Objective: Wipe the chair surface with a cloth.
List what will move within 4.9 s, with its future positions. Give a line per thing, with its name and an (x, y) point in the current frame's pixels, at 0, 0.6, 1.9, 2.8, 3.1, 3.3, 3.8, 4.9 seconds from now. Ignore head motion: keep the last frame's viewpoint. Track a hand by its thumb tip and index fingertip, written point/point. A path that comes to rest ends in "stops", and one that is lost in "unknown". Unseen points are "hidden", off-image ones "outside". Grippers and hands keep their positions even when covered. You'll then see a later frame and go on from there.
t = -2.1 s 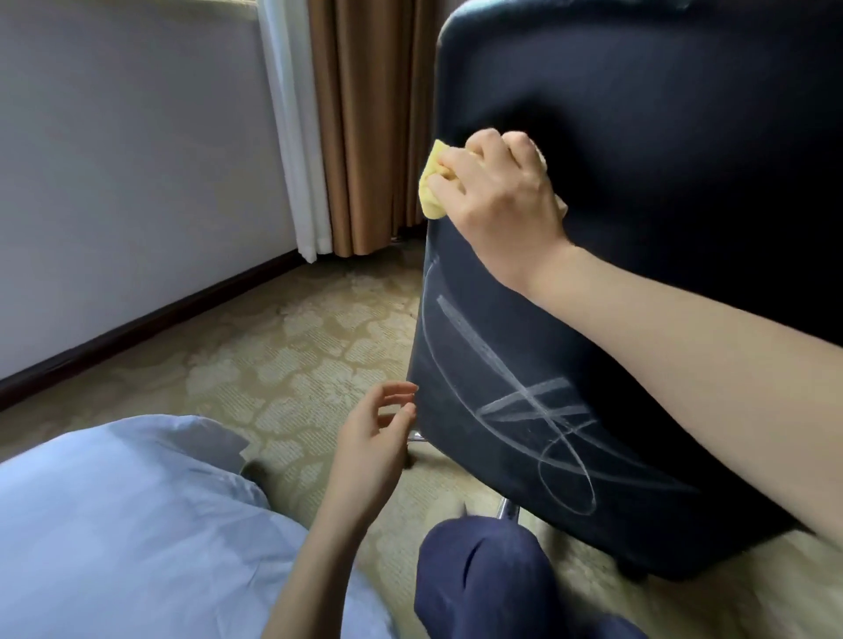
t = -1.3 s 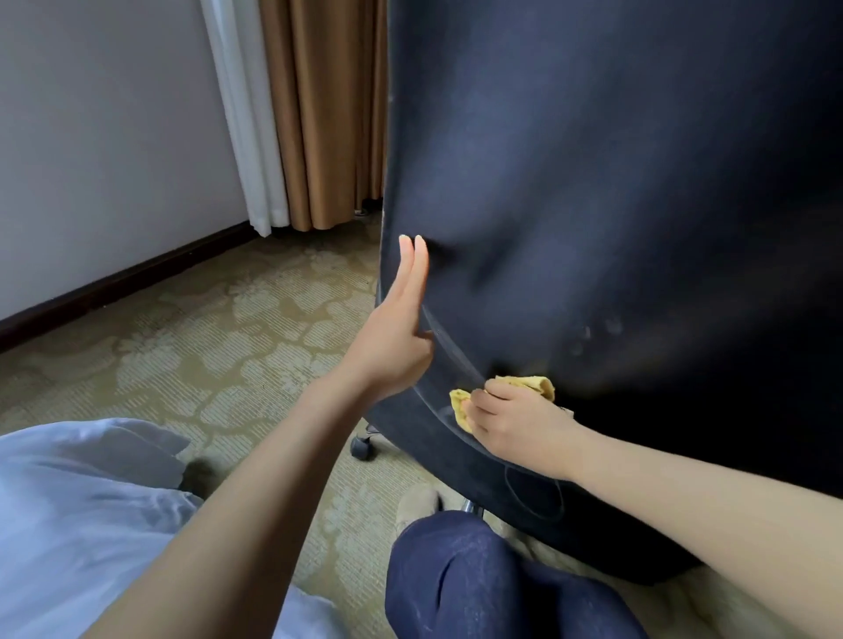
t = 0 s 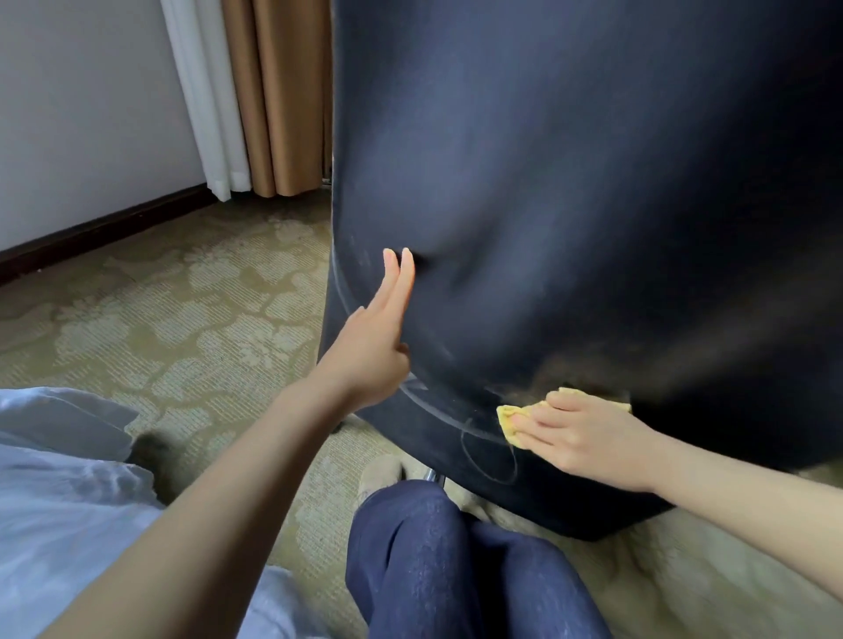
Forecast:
yellow cleaning cloth: (543, 419) (531, 251) (627, 323) (498, 438) (649, 470) (696, 428) (603, 416) (785, 375)
black leather swivel chair: (580, 191) (610, 186) (651, 196) (565, 241) (628, 219) (659, 219) (616, 254) (658, 240)
left hand: (400, 350)/(409, 248) (400, 364)/(410, 262) (445, 372)/(439, 273) (421, 375)/(439, 276) (467, 378)/(451, 286) (515, 409)/(512, 311) (496, 419)/(518, 322) (511, 463)/(571, 378)
right hand: (546, 419)/(531, 423) (547, 253)/(522, 262) (651, 322)/(617, 328) (504, 450)/(499, 446) (664, 475)/(635, 473) (729, 433)/(691, 431) (613, 422)/(592, 419) (789, 384)/(774, 373)

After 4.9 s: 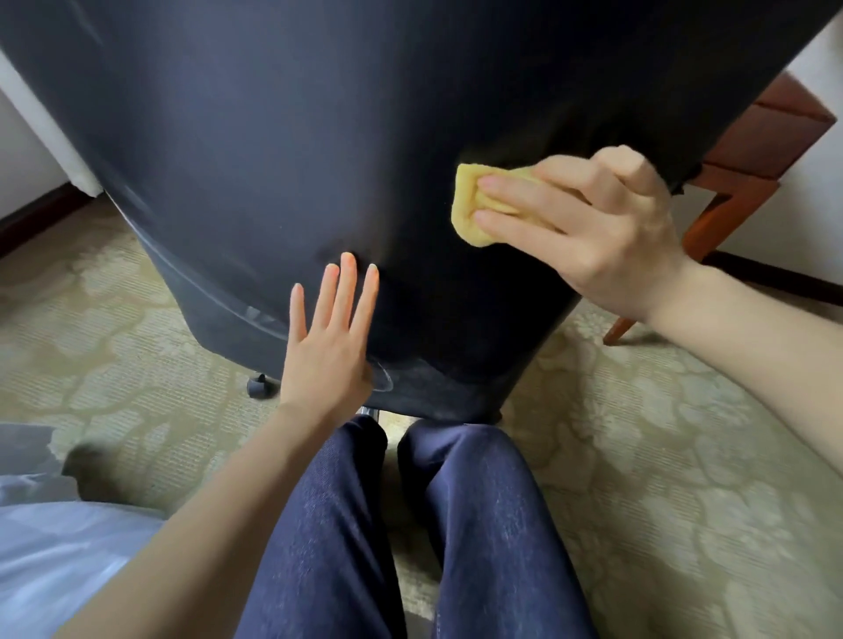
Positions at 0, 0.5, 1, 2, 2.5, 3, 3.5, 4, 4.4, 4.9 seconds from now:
yellow cleaning cloth: (495, 203) (442, 361) (421, 343) (91, 198) (222, 309) (112, 120) (9, 73) (136, 250) (147, 284) (278, 323)
black leather swivel chair: (402, 105) (387, 157) (375, 133) (264, 154) (253, 155) (287, 108) (224, 147) (205, 185) (205, 185) (248, 177)
left hand: (346, 364)/(365, 267) (324, 349)/(366, 268) (323, 355)/(365, 272) (158, 397)/(122, 312) (150, 319)/(98, 243) (184, 290)/(147, 216) (154, 313)/(130, 239) (112, 358)/(83, 292) (138, 351)/(108, 283) (191, 329)/(177, 258)
right hand: (503, 210)/(484, 204) (449, 363)/(422, 362) (437, 338)/(410, 339) (101, 210)/(75, 191) (248, 320)/(216, 313) (155, 108)/(112, 106) (29, 87)/(42, 77) (142, 277)/(125, 258) (168, 311)/(130, 297) (300, 318)/(270, 325)

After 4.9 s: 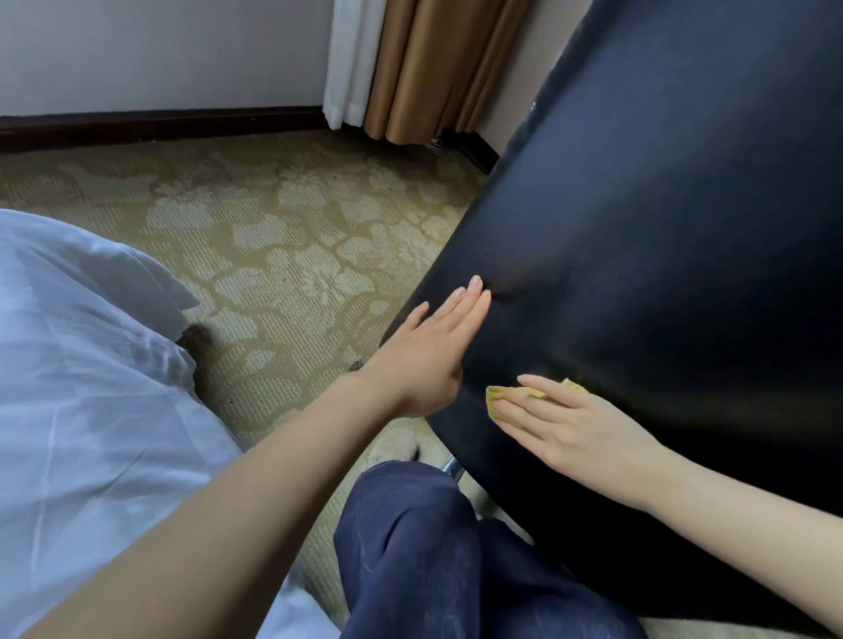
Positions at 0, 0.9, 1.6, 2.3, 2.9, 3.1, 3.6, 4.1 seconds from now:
yellow cleaning cloth: (520, 399) (418, 270) (534, 421) (443, 238) (410, 329) (435, 383) (544, 396) (444, 243)
black leather swivel chair: (672, 283) (595, 284) (672, 279) (589, 281) (534, 283) (567, 278) (644, 276) (571, 269)
left hand: (448, 355)/(486, 285) (393, 386)/(418, 329) (459, 354)/(507, 279) (388, 368)/(396, 306) (372, 359)/(385, 306) (385, 358)/(401, 299) (453, 376)/(480, 302) (414, 376)/(420, 307)
right hand: (550, 412)/(511, 394) (422, 294)/(401, 264) (559, 436)/(525, 417) (458, 257)/(435, 233) (404, 360)/(386, 329) (441, 396)/(417, 376) (583, 411)/(544, 399) (452, 264)/(443, 245)

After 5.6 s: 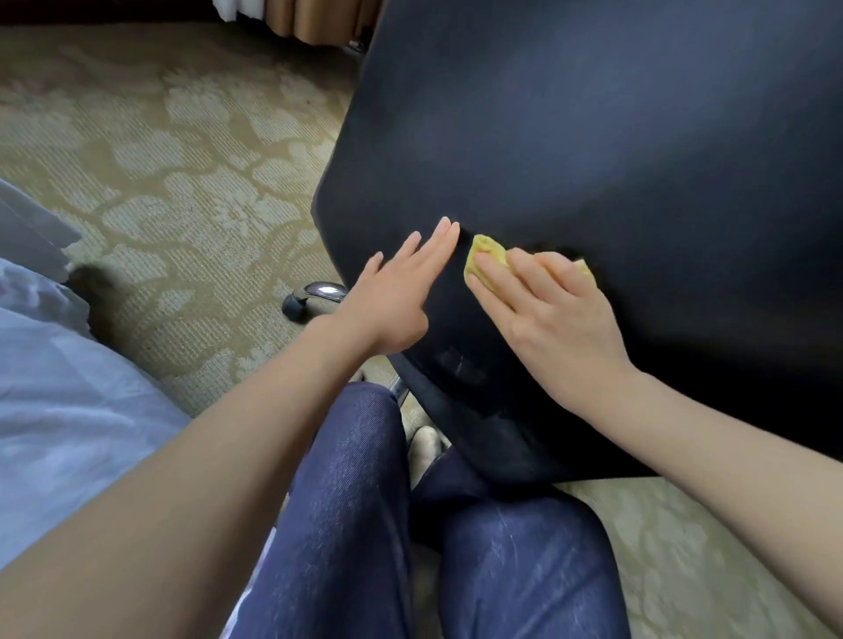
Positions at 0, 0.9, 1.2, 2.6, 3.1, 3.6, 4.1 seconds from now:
yellow cleaning cloth: (503, 266) (564, 451) (564, 331) (540, 380) (461, 356) (543, 474) (624, 418)
black leather swivel chair: (606, 178) (600, 192) (611, 184) (570, 214) (553, 227) (557, 232) (585, 224)
left hand: (400, 299)/(452, 217) (400, 321)/(468, 244) (384, 310)/(462, 243) (388, 355)/(428, 278) (387, 354)/(423, 274) (452, 404)/(466, 314) (452, 411)/(467, 317)
right hand: (517, 303)/(479, 270) (568, 472)/(542, 449) (585, 349)/(548, 332) (567, 393)/(527, 379) (460, 384)/(430, 353) (546, 495)/(529, 483) (647, 439)/(600, 419)

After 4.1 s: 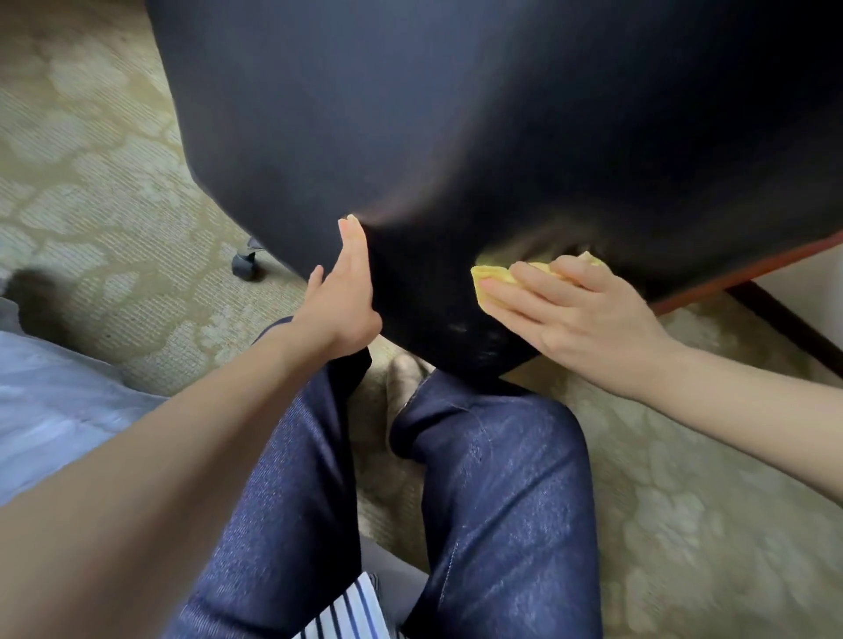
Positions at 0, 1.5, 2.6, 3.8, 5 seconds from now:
yellow cleaning cloth: (516, 279) outside (627, 101) outside (273, 84)
black leather swivel chair: (481, 86) outside outside outside outside
left hand: (353, 316)/(347, 216) (370, 192)/outside unknown
right hand: (537, 294)/(497, 288) outside (683, 117)/(593, 82) (103, 30)/(116, 2) (312, 126)/(264, 109)

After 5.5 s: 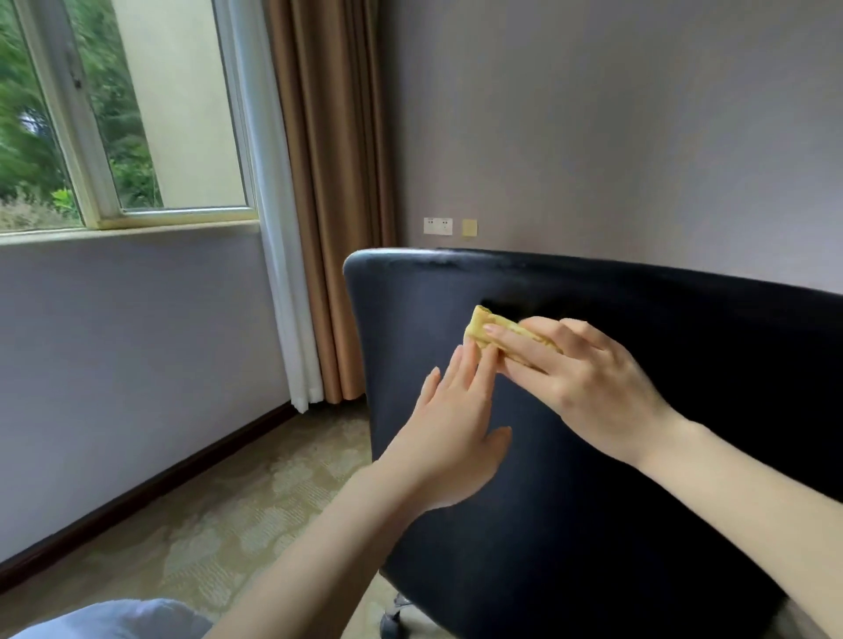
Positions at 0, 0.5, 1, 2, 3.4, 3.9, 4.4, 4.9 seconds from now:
yellow cleaning cloth: (503, 336) (542, 251) (663, 265) (538, 243) (836, 484) outside outside (657, 481)
black leather swivel chair: (593, 441) (593, 441) (583, 449) (585, 450) (566, 450) (561, 439) (555, 436) (524, 457)
left hand: (508, 419)/(494, 318) (501, 308)/(491, 198) (492, 340)/(498, 233) (480, 348)/(500, 238) (726, 421)/(819, 307) (779, 415)/outside (697, 426)/(753, 318) (611, 456)/(597, 362)
right hand: (536, 354)/(498, 350) (575, 235)/(528, 222) (667, 261)/(671, 260) (553, 272)/(515, 239) (807, 497)/outside outside outside (652, 470)/(657, 456)

